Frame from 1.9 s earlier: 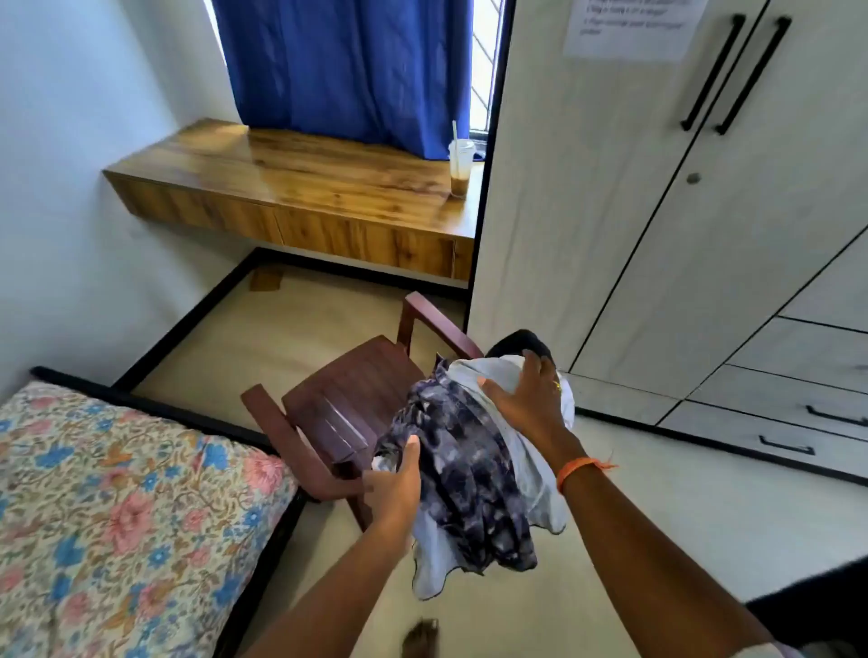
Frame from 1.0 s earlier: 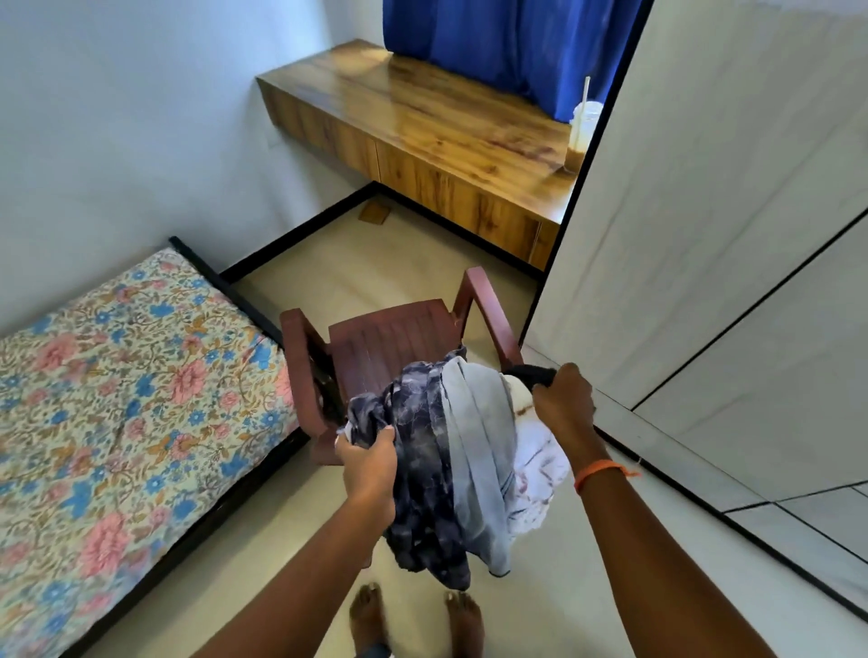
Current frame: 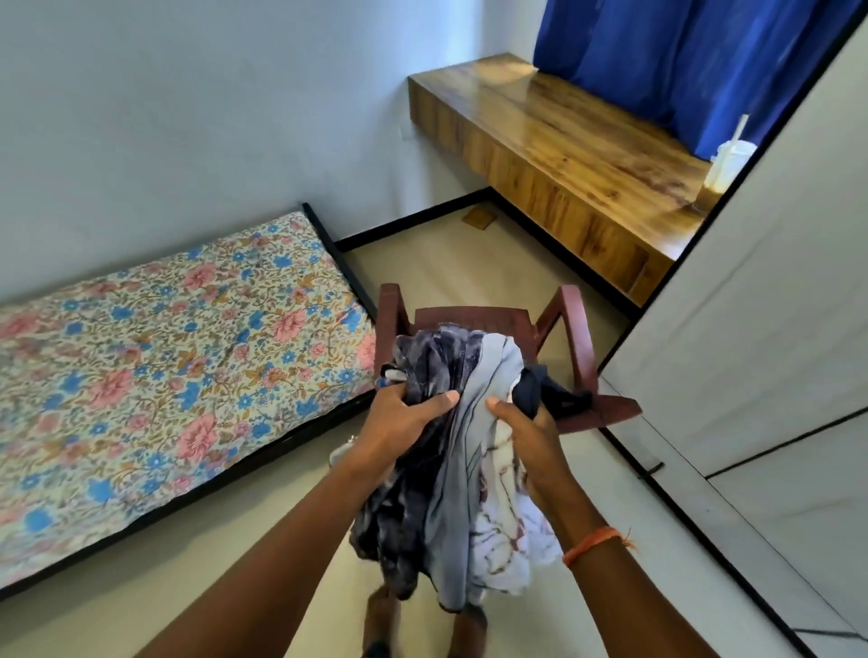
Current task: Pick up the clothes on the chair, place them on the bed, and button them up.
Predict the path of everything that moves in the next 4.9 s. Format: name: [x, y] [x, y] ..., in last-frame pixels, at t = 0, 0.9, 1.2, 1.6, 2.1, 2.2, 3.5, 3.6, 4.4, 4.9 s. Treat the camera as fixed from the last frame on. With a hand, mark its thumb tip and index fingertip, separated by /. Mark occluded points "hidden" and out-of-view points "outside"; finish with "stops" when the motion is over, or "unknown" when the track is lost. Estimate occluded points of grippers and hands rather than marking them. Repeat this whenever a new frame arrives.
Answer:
bundle of clothes: [458, 454] outside outside outside outside outside outside stops
dark grey patterned shirt: [431, 459] outside outside outside outside outside outside outside outside outside
left hand: [462, 389]/[444, 399] outside outside outside outside outside outside outside outside outside/[0, 414]
right hand: [485, 401]/[491, 388] outside outside outside outside outside outside outside [30, 451]/[35, 445] [0, 436]/outside

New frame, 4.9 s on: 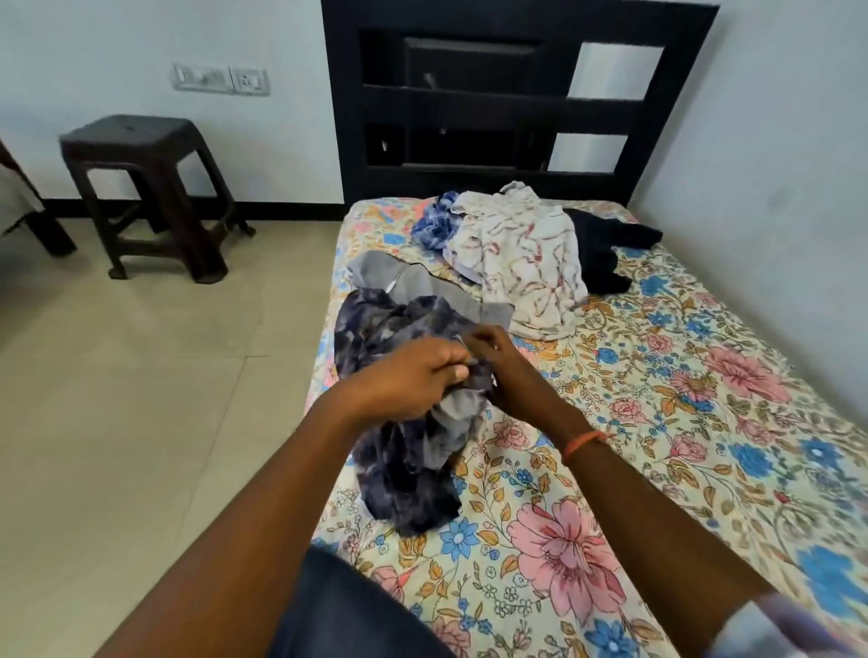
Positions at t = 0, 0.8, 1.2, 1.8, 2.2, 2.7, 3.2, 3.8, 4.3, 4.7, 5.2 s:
dark grey patterned shirt: [410, 380] [546, 220] [537, 256] [520, 279] [492, 431] [499, 434] [475, 447] [478, 413] [466, 444] [478, 441] [474, 442]
left hand: [464, 366]/[453, 389] [476, 193]/[476, 153] [468, 151]/[476, 157] [478, 168]/[447, 209] [441, 441]/[415, 442] [440, 368]/[442, 391] [457, 411]/[458, 414] [439, 354]/[431, 359] [474, 395]/[463, 405] [469, 387]/[467, 392] [498, 406]/[485, 380]
right hand: [476, 381]/[457, 331] outside outside [532, 53]/outside [593, 360]/[602, 367] [536, 347]/[528, 358] [508, 423]/[535, 408] [580, 147]/[578, 154] [511, 369]/[520, 371] [505, 450]/[532, 455] [525, 460]/[553, 462]

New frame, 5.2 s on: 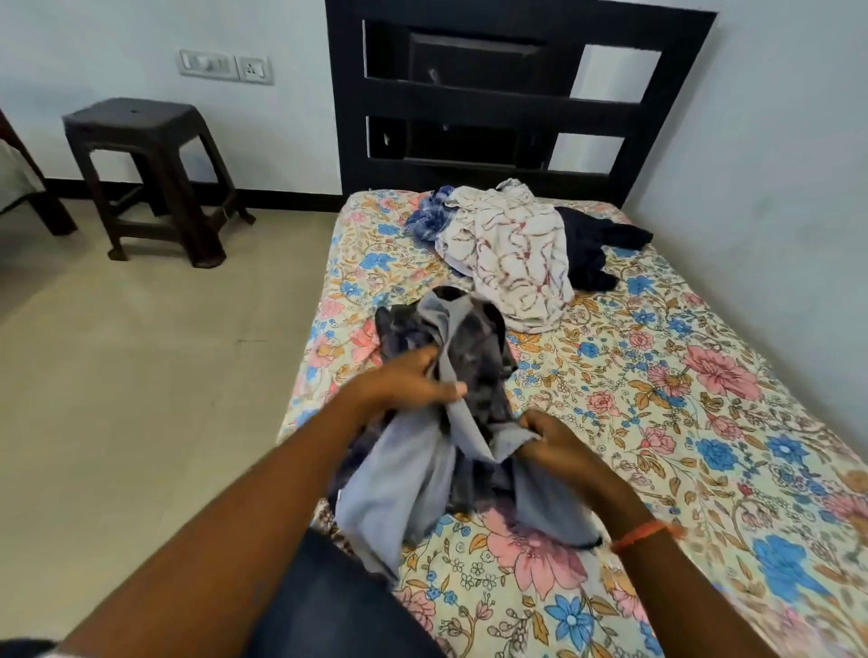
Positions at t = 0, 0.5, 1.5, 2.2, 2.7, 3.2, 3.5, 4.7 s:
dark grey patterned shirt: [445, 421] [427, 382] [450, 354] [444, 362] [445, 379] [440, 381] [435, 381] [454, 397]
left hand: [468, 387]/[460, 364] [412, 383]/[413, 372] [433, 391]/[433, 385] [426, 453]/[429, 443] [455, 519]/[468, 517] [451, 506]/[453, 499] [441, 498]/[441, 503] [468, 533]/[463, 544]
right hand: [492, 440]/[519, 443] [453, 364]/[449, 363] [438, 432]/[433, 433] [471, 414]/[472, 417] [471, 469]/[463, 471] [458, 481]/[448, 482] [446, 480]/[441, 476] [499, 539]/[497, 521]

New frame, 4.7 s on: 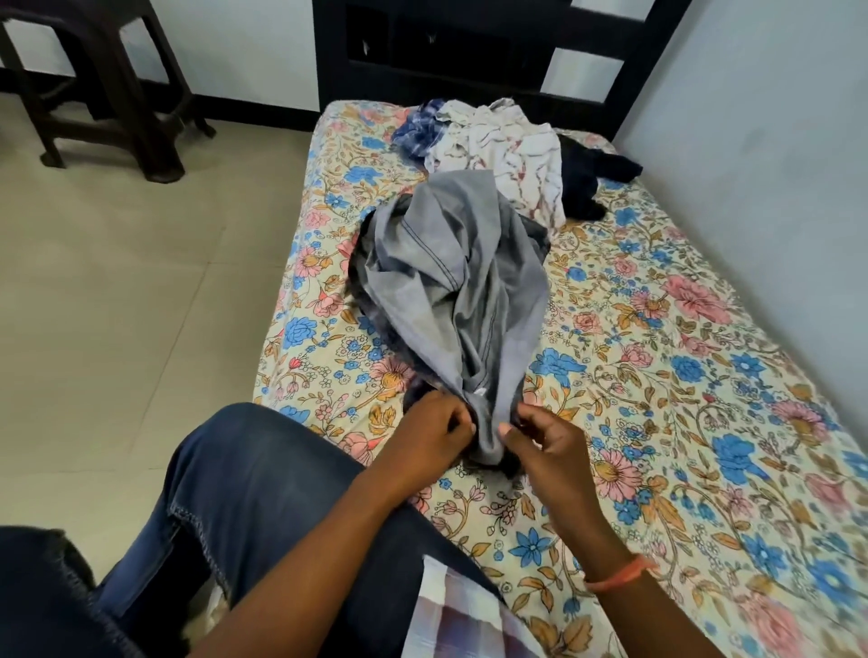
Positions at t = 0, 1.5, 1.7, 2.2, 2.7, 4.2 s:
left hand: [468, 424]/[463, 434] [458, 419]/[462, 428] [465, 423]/[467, 433] [451, 423]/[453, 436] [454, 419]/[458, 431] [451, 409]/[453, 421]
right hand: [499, 426]/[499, 408] [478, 429]/[466, 406] [480, 428]/[470, 408] [463, 436]/[466, 407] [466, 431]/[489, 405] [447, 429]/[467, 403]

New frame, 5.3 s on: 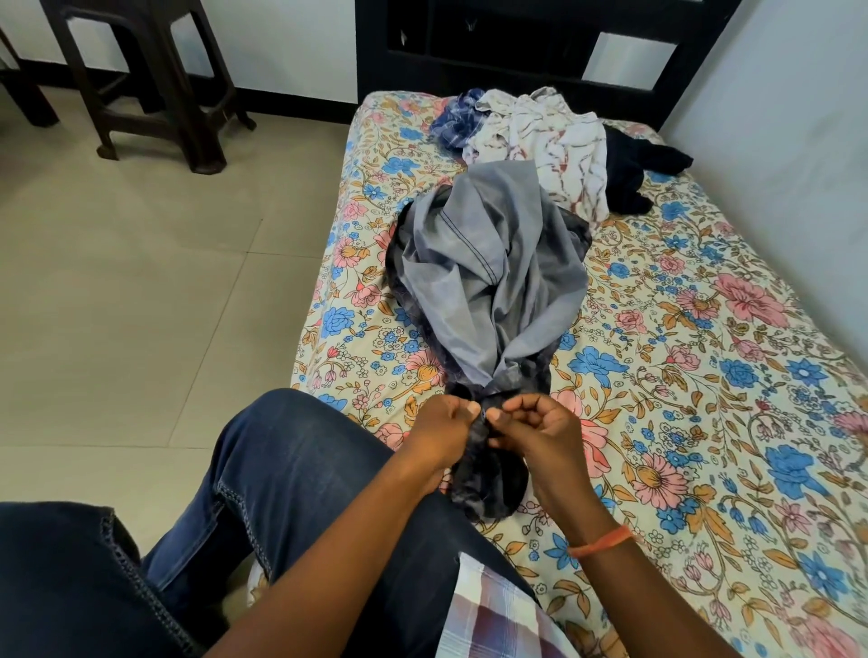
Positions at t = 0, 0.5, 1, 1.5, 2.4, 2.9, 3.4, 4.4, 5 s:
left hand: [475, 404]/[483, 427] [486, 398]/[493, 415] [476, 406]/[476, 432] [497, 432]/[500, 423] [485, 371]/[485, 360] [493, 352]/[497, 360] [505, 376]/[507, 382] [488, 379]/[496, 377] [499, 383]/[505, 390]
right hand: [489, 415]/[502, 412] [500, 412]/[499, 415] [497, 413]/[497, 421] [518, 377]/[515, 383] [513, 369]/[515, 361] [507, 365]/[506, 361] [520, 370]/[521, 369] [503, 392]/[505, 381] [512, 385]/[511, 386]

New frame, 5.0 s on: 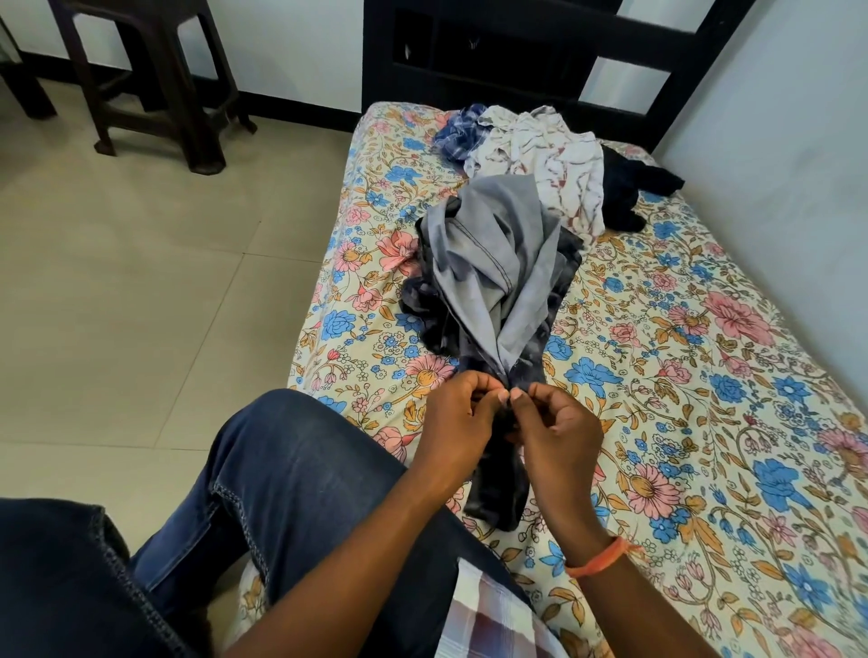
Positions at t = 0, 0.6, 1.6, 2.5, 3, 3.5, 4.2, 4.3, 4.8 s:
left hand: [501, 389]/[507, 396] [488, 393]/[501, 397] [491, 394]/[500, 408] [482, 407]/[488, 416] [477, 419]/[485, 435] [489, 416]/[495, 430] [475, 342]/[480, 342] [470, 334]/[471, 334] [486, 328]/[489, 332]
right hand: [514, 392]/[513, 392] [501, 399]/[504, 397] [496, 408]/[503, 403] [490, 415]/[493, 410] [483, 408]/[488, 414] [518, 381]/[515, 390] [532, 359]/[536, 359] [534, 355]/[540, 356] [537, 342]/[539, 342]

